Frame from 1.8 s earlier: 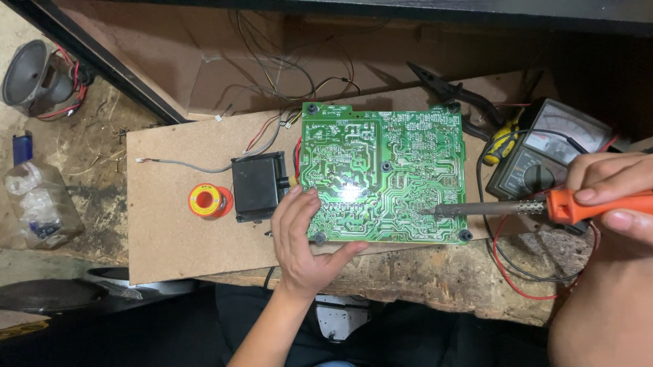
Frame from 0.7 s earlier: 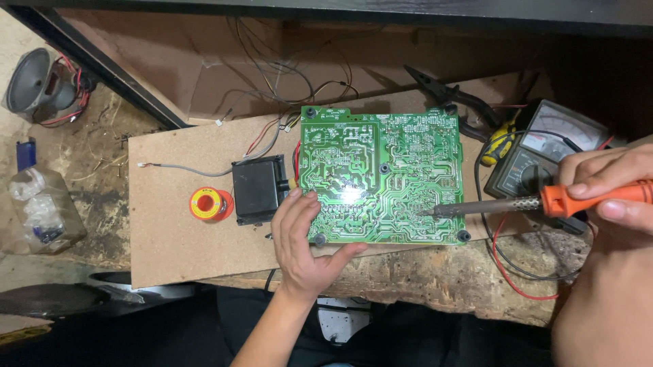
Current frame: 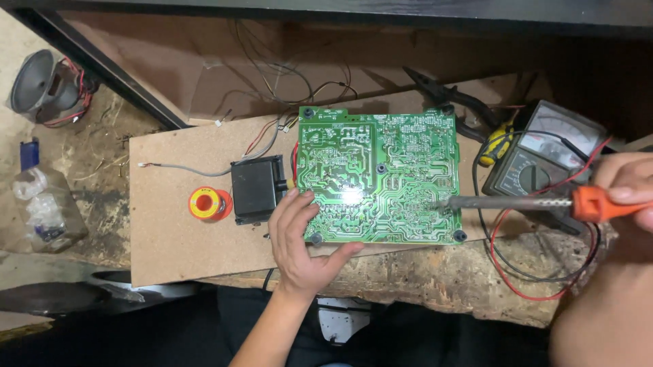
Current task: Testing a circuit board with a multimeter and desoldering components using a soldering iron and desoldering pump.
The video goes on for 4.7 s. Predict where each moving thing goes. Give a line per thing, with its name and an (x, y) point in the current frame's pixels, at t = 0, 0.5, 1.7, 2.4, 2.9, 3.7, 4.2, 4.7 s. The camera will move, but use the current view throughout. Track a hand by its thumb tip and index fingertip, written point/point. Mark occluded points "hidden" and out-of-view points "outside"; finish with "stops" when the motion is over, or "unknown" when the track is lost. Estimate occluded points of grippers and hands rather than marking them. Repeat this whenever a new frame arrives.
orange-handled soldering iron: (594, 203) (566, 214) outside outside hidden hidden hidden hidden
orange and black utility knife: hidden hidden outside outside outside (542, 217) (531, 212) (534, 208)
left hand: (365, 247)/(315, 206) (364, 245)/(315, 205) (338, 240)/(311, 205) (364, 244)/(319, 207) (372, 254)/(327, 215) (367, 245)/(324, 207) stops
right hand: (627, 216)/(596, 201) (609, 224)/(580, 209) outside outside outside (461, 223)/(442, 193) (435, 216)/(431, 201) (439, 227)/(430, 209)

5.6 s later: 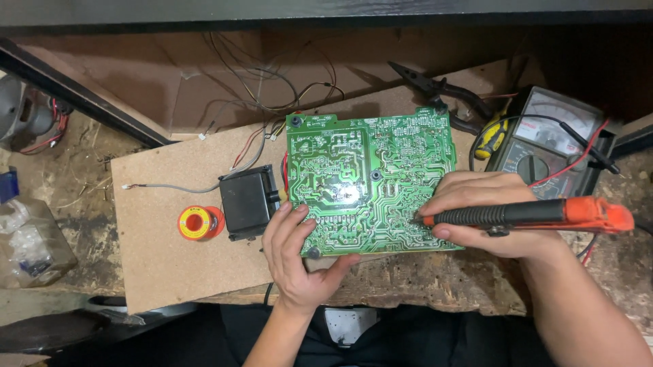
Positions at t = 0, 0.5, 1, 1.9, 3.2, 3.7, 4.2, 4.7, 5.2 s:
orange and black utility knife: (527, 214) (530, 211) (529, 215) (530, 217) (527, 225) (531, 226) (529, 225) outside outside
left hand: (360, 256)/(310, 223) (360, 257)/(310, 223) (362, 256)/(310, 222) (362, 257)/(310, 225) (361, 258)/(309, 226) (363, 257)/(310, 225) (363, 258)/(312, 224) (363, 267)/(311, 229) (370, 273)/(321, 236)
right hand: (430, 231)/(422, 216) (436, 232)/(426, 217) (432, 231)/(424, 217) (432, 234)/(424, 219) (433, 242)/(423, 220) (431, 236)/(425, 220) (431, 236)/(424, 217) outside outside

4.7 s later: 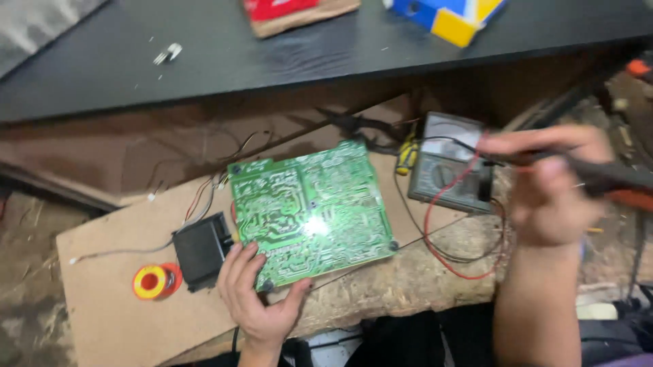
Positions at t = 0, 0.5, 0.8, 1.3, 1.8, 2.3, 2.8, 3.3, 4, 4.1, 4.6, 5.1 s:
orange and black utility knife: (602, 177) (534, 171) stops
red multimeter probe: hidden hidden hidden (519, 107) (581, 365) outside outside (600, 132) (411, 213) (406, 213) (396, 217) (398, 216)
black multimeter probe: (488, 159) (488, 159) (488, 159) (488, 159) (488, 159) (506, 158) (526, 87) (199, 312) (331, 267) (334, 272) stops
left hand: (310, 281)/(259, 257) (317, 285)/(268, 261) (317, 292)/(267, 265) (325, 313)/(268, 281) outside/(553, 362) (537, 173)/(531, 146) (517, 148)/(536, 124) (268, 338)/(247, 353) (349, 278)/(341, 264) (348, 279)/(340, 266) (343, 271)/(334, 263) (343, 269)/(334, 260)
right hand: (542, 162)/(524, 151) (562, 158)/(588, 146) (483, 154)/(491, 137) (543, 142)/(540, 128) outside outside unknown

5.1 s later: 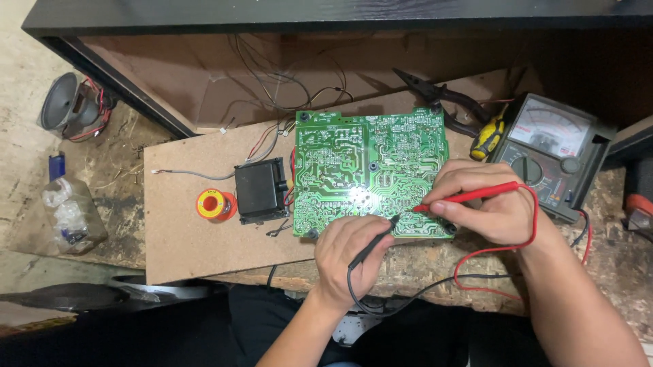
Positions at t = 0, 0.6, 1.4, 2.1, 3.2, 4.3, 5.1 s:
black multimeter probe: (373, 242) (373, 241) (373, 244) (377, 245) (389, 242) (381, 246) (386, 246)

